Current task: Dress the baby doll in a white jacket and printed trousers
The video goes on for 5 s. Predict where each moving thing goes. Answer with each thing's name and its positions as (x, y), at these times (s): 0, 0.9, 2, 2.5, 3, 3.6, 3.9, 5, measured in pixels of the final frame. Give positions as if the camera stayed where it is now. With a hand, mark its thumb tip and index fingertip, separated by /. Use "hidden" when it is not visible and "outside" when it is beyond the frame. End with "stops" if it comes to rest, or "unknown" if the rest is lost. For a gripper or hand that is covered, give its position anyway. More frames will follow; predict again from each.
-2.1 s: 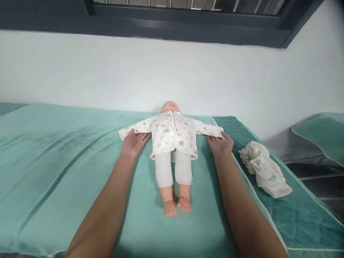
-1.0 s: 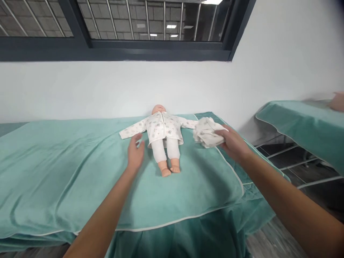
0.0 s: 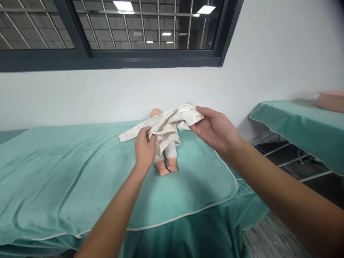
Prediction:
white printed baby trousers: (173, 123) (170, 137) (171, 146) (175, 142) (169, 146) (160, 143) (154, 136) (163, 160)
left hand: (153, 135)/(154, 128) (171, 107)/(167, 100) (166, 112)/(167, 116) (176, 125)/(176, 123) (170, 136)/(175, 132) (156, 118)/(169, 125) (153, 117)/(159, 115) (171, 151)/(171, 150)
right hand: (196, 108)/(194, 104) (183, 115)/(180, 119) (169, 136)/(170, 134) (177, 111)/(172, 120) (172, 111)/(168, 114) (163, 118)/(160, 118) (163, 111)/(161, 111) (173, 145)/(168, 142)

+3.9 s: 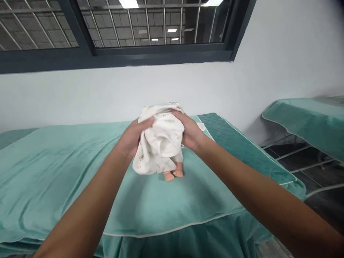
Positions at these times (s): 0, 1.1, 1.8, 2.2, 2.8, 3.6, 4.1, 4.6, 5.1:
white printed baby trousers: (159, 139) (168, 165) (173, 183) (172, 183) (173, 166) (172, 152) (163, 151) (165, 151) (165, 154)
baby doll: (174, 168) (174, 168) (174, 168) (174, 168) (167, 138) (168, 132) stops
left hand: (158, 119)/(164, 116) (177, 156)/(178, 155) unknown
right hand: (169, 111)/(166, 112) (180, 149)/(174, 145) (178, 173)/(175, 171) (181, 170)/(176, 165) (189, 154)/(185, 149) (183, 139)/(187, 142) (164, 140)/(167, 137) (165, 132)/(170, 133) (167, 147)/(162, 145)

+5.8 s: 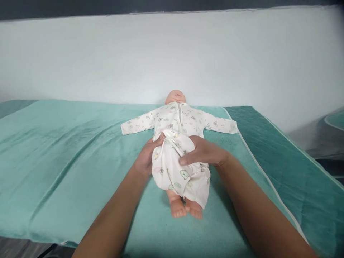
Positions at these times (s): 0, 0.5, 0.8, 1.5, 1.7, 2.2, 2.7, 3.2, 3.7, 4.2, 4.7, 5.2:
white printed baby trousers: (178, 169) (182, 166) (180, 166) (184, 187) (185, 196) (189, 204) (182, 209) (181, 198) (178, 190) (178, 182) (178, 179) (180, 176)
left hand: (168, 136)/(177, 135) (176, 168)/(185, 154) (168, 141)/(177, 139) (181, 186)/(177, 163) (186, 211)/(173, 179) (188, 225)/(176, 196) (171, 232)/(166, 218) (168, 213)/(170, 195) (154, 183)/(155, 179) (156, 159)/(156, 161) (155, 153)/(154, 151) (158, 148)/(156, 143)
right hand: (178, 163)/(171, 155) (180, 138)/(173, 138) (178, 153)/(173, 151) (174, 168)/(169, 162) (175, 181)/(179, 176) (180, 185)/(190, 181) (178, 193)/(189, 187) (174, 188)/(181, 183) (177, 189)/(179, 179) (177, 176)/(178, 173) (175, 167)/(180, 166) (190, 144)/(195, 140)

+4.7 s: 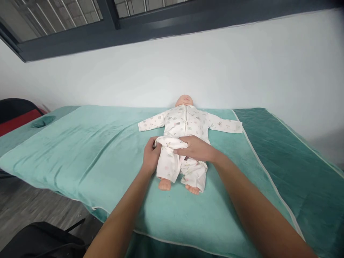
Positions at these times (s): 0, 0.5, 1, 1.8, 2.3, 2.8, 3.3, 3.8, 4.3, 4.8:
white baby jacket: (186, 122) (186, 122) (184, 122) (178, 120) (180, 127) (179, 127) (176, 124) stops
left hand: (163, 143)/(162, 142) (165, 139)/(164, 136) (172, 143)/(173, 133) (153, 120)/(155, 120) (140, 132)/(139, 133) (142, 135)/(138, 132) (161, 139)/(162, 142) (162, 138)/(158, 147) (164, 146)/(164, 147) (164, 147)/(164, 147)
right hand: (176, 151)/(180, 152) (191, 136)/(195, 134) (190, 134)/(190, 137) (194, 127)/(197, 129) (238, 142)/(242, 147) (237, 148)/(243, 149) (204, 147)/(202, 149) (203, 148)/(205, 153) (197, 153)/(198, 153) (199, 159)/(201, 158)

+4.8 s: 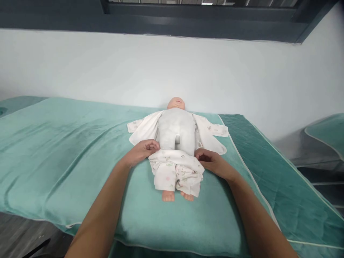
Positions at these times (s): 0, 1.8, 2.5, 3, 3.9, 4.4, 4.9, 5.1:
white printed baby trousers: (176, 171) (178, 159) (178, 160) (179, 160) (179, 155) (177, 159) stops
right hand: (196, 163)/(197, 162) (197, 135)/(200, 137) (192, 146)/(193, 143) unknown

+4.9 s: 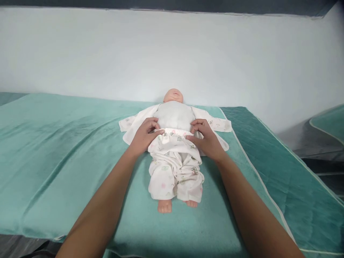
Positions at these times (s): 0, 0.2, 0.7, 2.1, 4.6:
left hand: (164, 131)/(159, 133) (162, 126)/(157, 129) (155, 113)/(152, 116) (161, 126)/(162, 124) (159, 131)/(163, 124)
right hand: (187, 138)/(192, 136) (187, 134)/(193, 135) (185, 115)/(189, 118) (190, 131)/(190, 127) (186, 126)/(186, 120)

